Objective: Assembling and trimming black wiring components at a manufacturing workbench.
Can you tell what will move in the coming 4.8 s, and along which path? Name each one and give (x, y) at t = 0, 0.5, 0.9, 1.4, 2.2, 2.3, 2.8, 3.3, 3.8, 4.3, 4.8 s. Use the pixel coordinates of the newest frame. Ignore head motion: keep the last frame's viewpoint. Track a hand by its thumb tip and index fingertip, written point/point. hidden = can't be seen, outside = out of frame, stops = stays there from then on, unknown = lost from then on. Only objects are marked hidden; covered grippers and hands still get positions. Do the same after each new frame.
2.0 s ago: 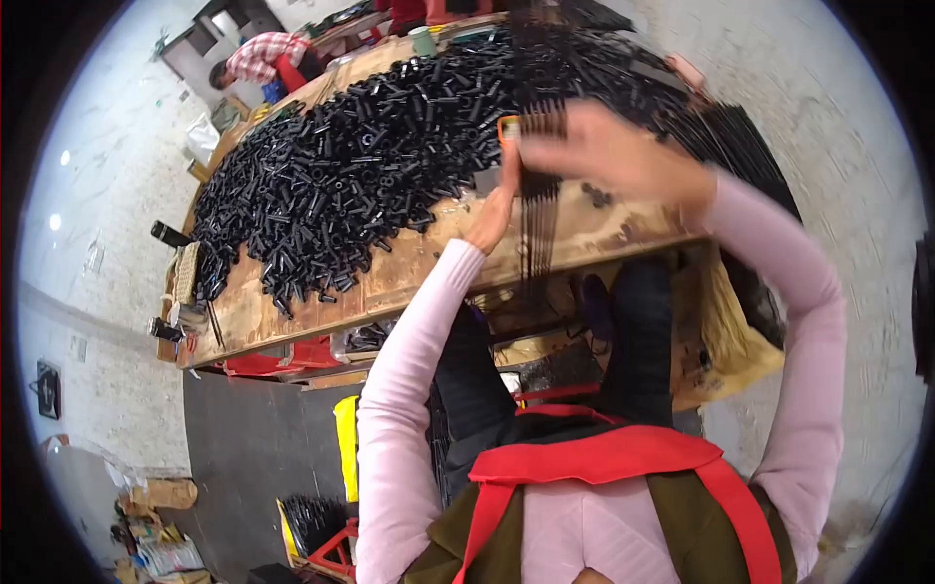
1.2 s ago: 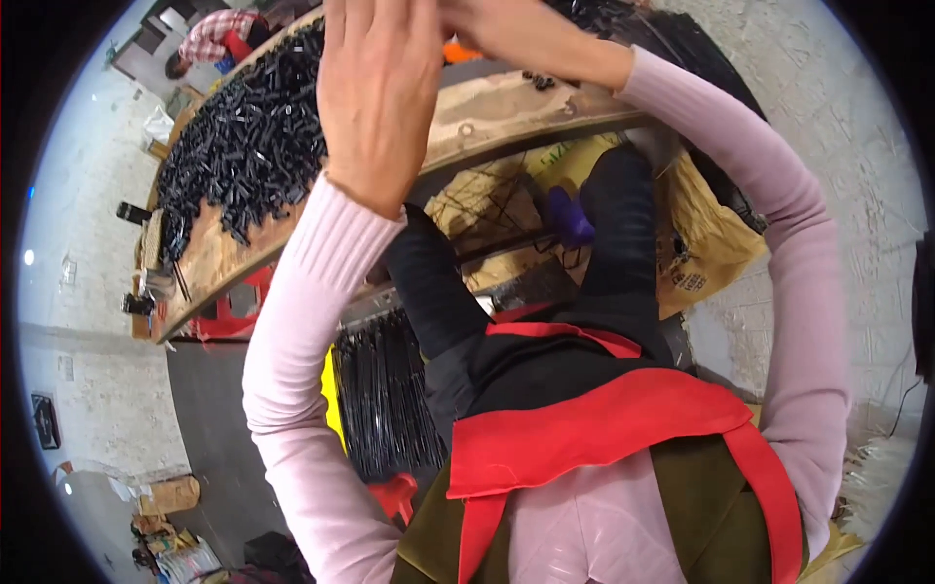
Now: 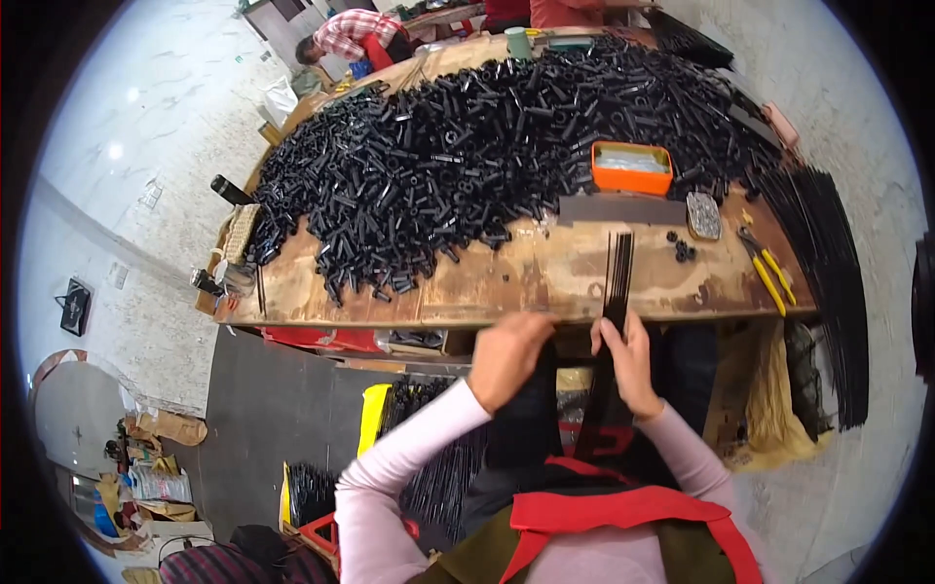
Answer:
bundle of thin black metal ribs: (611, 336) (623, 313) (611, 332) (606, 320) (575, 492) (569, 498) (548, 491) (555, 478) (560, 469) stops
short black plastic sleeve: hidden hidden (459, 244) (491, 224) (492, 310) (492, 323) (492, 388) (511, 384) (526, 379) stops
long black plastic flanged tube: hidden hidden hidden (486, 224) (517, 373) (475, 382) (466, 402) (481, 394) (496, 386) (498, 384) (491, 399)
left hand: (544, 334)/(551, 320) (457, 125)/(450, 117) (477, 249)/(472, 231) (507, 225)/(499, 218) (564, 367)/(574, 362) (501, 370)/(512, 372) (474, 377)/(490, 368) (504, 384)/(512, 381) (523, 378)/(526, 377) (523, 379)/(524, 377) (526, 394)/(529, 375)
right hand: (603, 322)/(600, 322) (615, 305)/(611, 301) (605, 322)/(601, 318) (601, 314)/(595, 310) (566, 437)/(558, 431) (557, 445)/(549, 440) (532, 441)/(530, 438) (543, 428)/(540, 425) (547, 420)/(545, 415) (545, 416)/(544, 408) (545, 418)/(544, 406)

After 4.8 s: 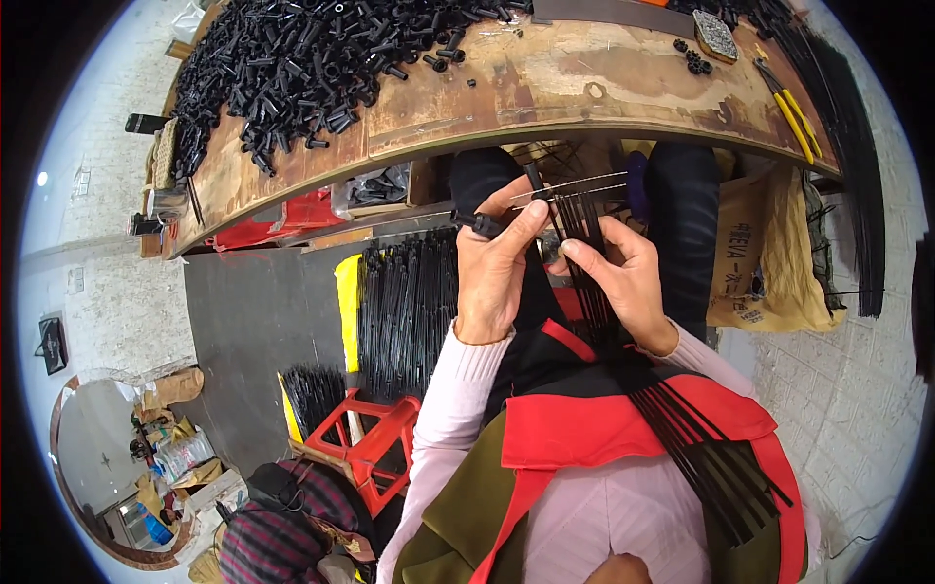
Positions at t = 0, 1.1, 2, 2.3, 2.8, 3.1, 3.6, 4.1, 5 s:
bundle of thin black metal ribs: (603, 330) (619, 317) (609, 315) (612, 310) (611, 300) (611, 302) (610, 330) (602, 316) (606, 308)
short black plastic sleeve: (536, 181) (559, 172) (552, 174) (553, 171) (558, 165) (566, 166) (560, 196) hidden hidden
long black plastic flanged tube: (478, 223) (502, 210) (503, 213) (509, 205) (515, 195) (522, 195) (538, 148) (540, 138) (541, 133)
left hand: (536, 205)/(532, 178) (553, 192)/(558, 169) (547, 195)/(559, 185) (540, 192)/(556, 179) (546, 183)/(566, 172) (565, 179)/(564, 143) (589, 146)/(610, 143) (545, 151)/(546, 131) (537, 147)/(537, 125)
right hand: (570, 244)/(564, 226) (593, 228)/(581, 222) (587, 231)/(574, 219) (588, 225)/(570, 214) (588, 215)/(567, 200) (593, 224)/(568, 197) (589, 254)/(563, 220) (582, 233)/(558, 202) (584, 223)/(561, 194)

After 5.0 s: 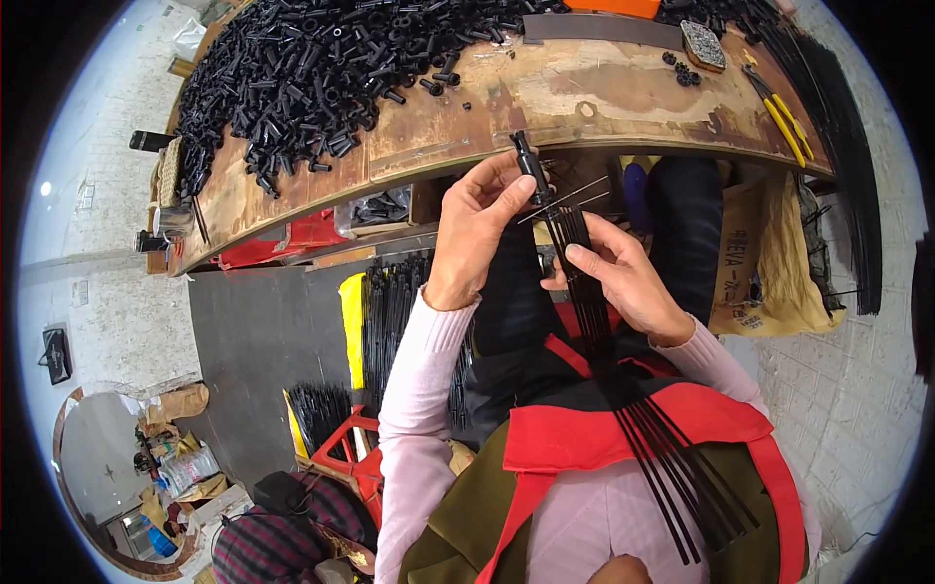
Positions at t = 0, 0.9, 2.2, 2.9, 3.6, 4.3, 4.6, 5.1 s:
bundle of thin black metal ribs: (595, 328) (591, 331) (596, 327) (603, 319) (608, 275) (589, 189) (564, 162) (559, 163)
long black plastic flanged tube: (530, 166) (525, 180) (525, 180) (532, 178) (545, 157) (540, 95) (514, 85) (502, 93)
left hand: (526, 180)/(526, 159) (538, 225)/(494, 164) (542, 227)/(522, 216) (542, 223)/(522, 175) (573, 225)/(557, 175) (564, 136)/(548, 108) (536, 114)/(525, 97) (529, 128)/(516, 102)
right hand: (571, 250)/(551, 223) (566, 253)/(545, 226) (569, 252)/(548, 228) (577, 251)/(550, 233) (612, 239)/(595, 211) (597, 163)/(584, 156) (568, 144)/(555, 140) (563, 142)/(548, 141)

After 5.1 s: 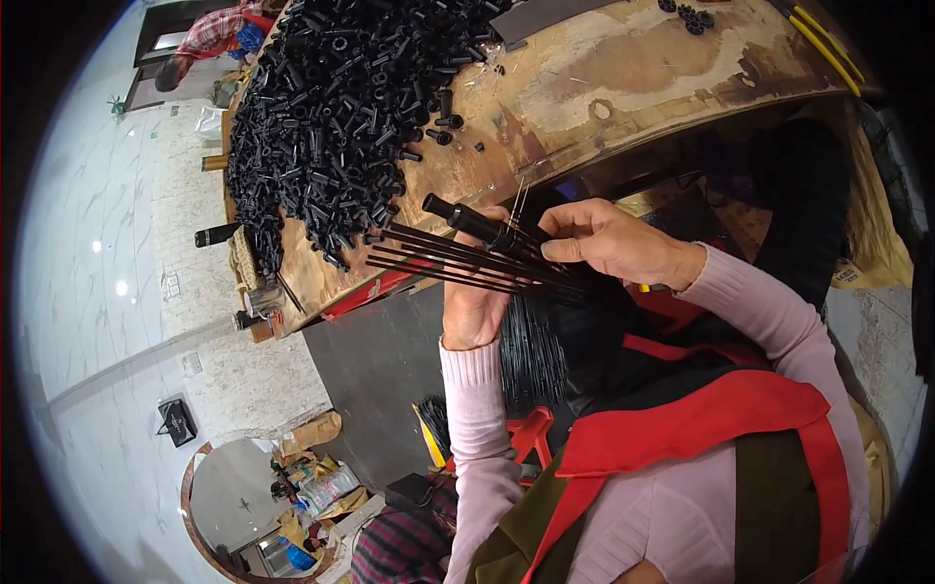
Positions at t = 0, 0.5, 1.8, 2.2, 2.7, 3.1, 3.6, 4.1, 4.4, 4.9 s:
bundle of thin black metal ribs: (548, 277) (582, 312) (579, 475) (584, 419) (598, 383) (585, 385) (556, 397) (559, 390) (550, 400) (555, 399)
long black plastic flanged tube: (466, 220) (485, 243) (515, 393) (524, 306) (548, 256) (528, 286) (497, 286) (495, 281) (482, 299) (491, 294)
left hand: (501, 259)/(489, 212) (532, 272)/(516, 234) (576, 450)/(556, 428) (578, 386)/(562, 351) (604, 331)/(591, 291) (583, 341)/(567, 304) (543, 353)/(540, 327) (539, 350)/(535, 330) (534, 363)/(536, 341) (539, 354)/(540, 331)
right hand: (546, 252)/(533, 250) (568, 276)/(554, 267) (600, 444)/(595, 424) (606, 376)/(600, 355) (616, 249)/(553, 173) (542, 333)/(483, 275) (576, 288)/(505, 218) (566, 354)/(570, 338) (562, 359)/(559, 344) (569, 363)/(563, 350)

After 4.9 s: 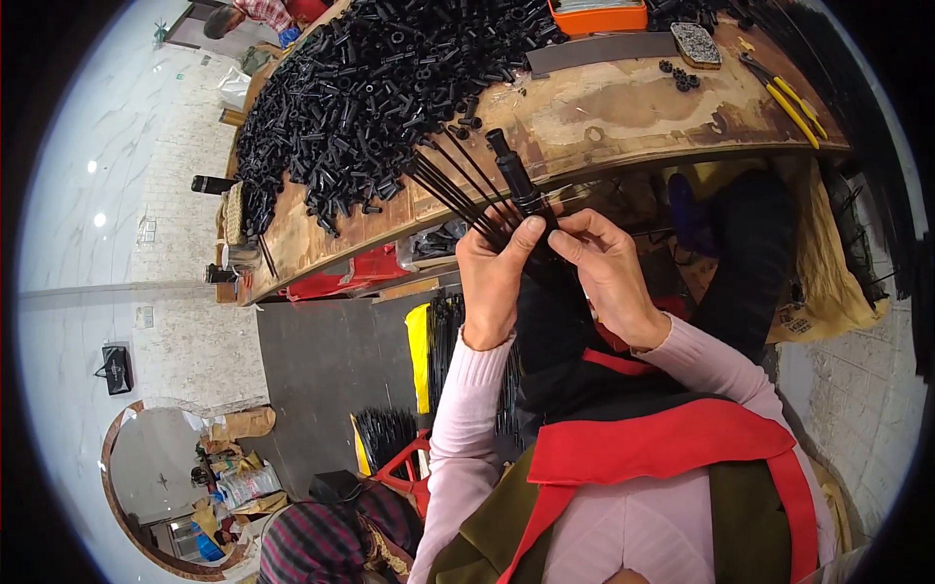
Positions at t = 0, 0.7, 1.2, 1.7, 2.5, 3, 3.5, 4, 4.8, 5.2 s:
bundle of thin black metal ribs: (544, 272) (552, 269) (571, 256) (568, 248) (573, 253) (593, 246) (589, 258) (595, 261) (584, 255) (593, 255)
long black plastic flanged tube: (511, 166) (509, 165) (536, 155) (535, 146) (536, 149) (561, 143) (554, 158) (561, 154) (548, 157) (559, 160)
left hand: (538, 218)/(541, 205) (559, 208)/(548, 208) (587, 201)/(585, 191) (579, 191)/(576, 177) (584, 194)/(578, 187) (609, 196)/(608, 184) (598, 202)/(597, 192) (601, 210)/(601, 201) (604, 211)/(607, 193) (600, 202)/(609, 199)
right hand: (559, 238)/(555, 229) (565, 230)/(569, 219) (591, 224)/(590, 213) (588, 213)/(579, 200) (591, 209)/(587, 204) (615, 214)/(608, 211) (608, 218)/(604, 216) (611, 222)/(606, 217) (605, 234)/(601, 226) (615, 222)/(636, 221)

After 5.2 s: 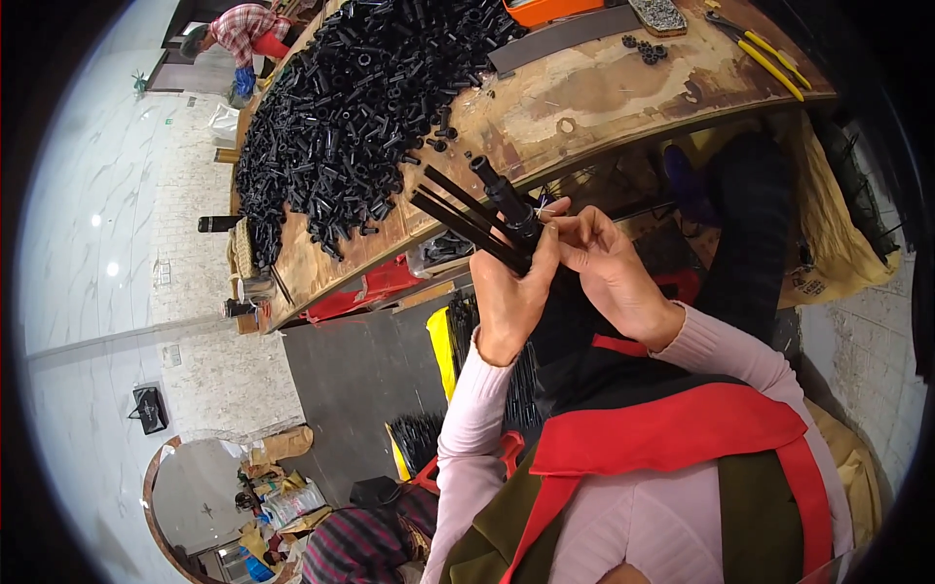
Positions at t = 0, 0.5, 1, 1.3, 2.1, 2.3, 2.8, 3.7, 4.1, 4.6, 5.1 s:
bundle of thin black metal ribs: (549, 280) (578, 154) (557, 185) (529, 259) (525, 304) (531, 295) (524, 290) (534, 282) (524, 293) (503, 300) (484, 300)
long black plastic flanged tube: (501, 191) (552, 100) (543, 127) (508, 195) (512, 232) (521, 222) (509, 217) (527, 210) (516, 218) (496, 230) (468, 233)
yellow-handled cutting pliers: (763, 54) (763, 54) (729, 123) (657, 248) (642, 258) (640, 257) (627, 221) (640, 278) (648, 271) (633, 275) (622, 251)
left hand: (549, 226)/(560, 220) (595, 132)/(604, 136) (580, 161)/(578, 151) (563, 237)/(568, 216) (560, 302)/(572, 249) (572, 289)/(583, 245) (546, 271)/(563, 227) (565, 266)/(587, 241) (554, 275)/(563, 280) (529, 287)/(542, 285) (502, 272)/(520, 261)
right hand: (567, 244)/(590, 238) (731, 47)/(735, 25) (698, 87)/(688, 105) (653, 258)/(616, 220) (647, 317)/(608, 279) (633, 306)/(623, 260) (631, 260)/(616, 216) (623, 282)/(637, 325) (611, 301)/(634, 317) (581, 316)/(608, 329) (599, 285)/(567, 253)

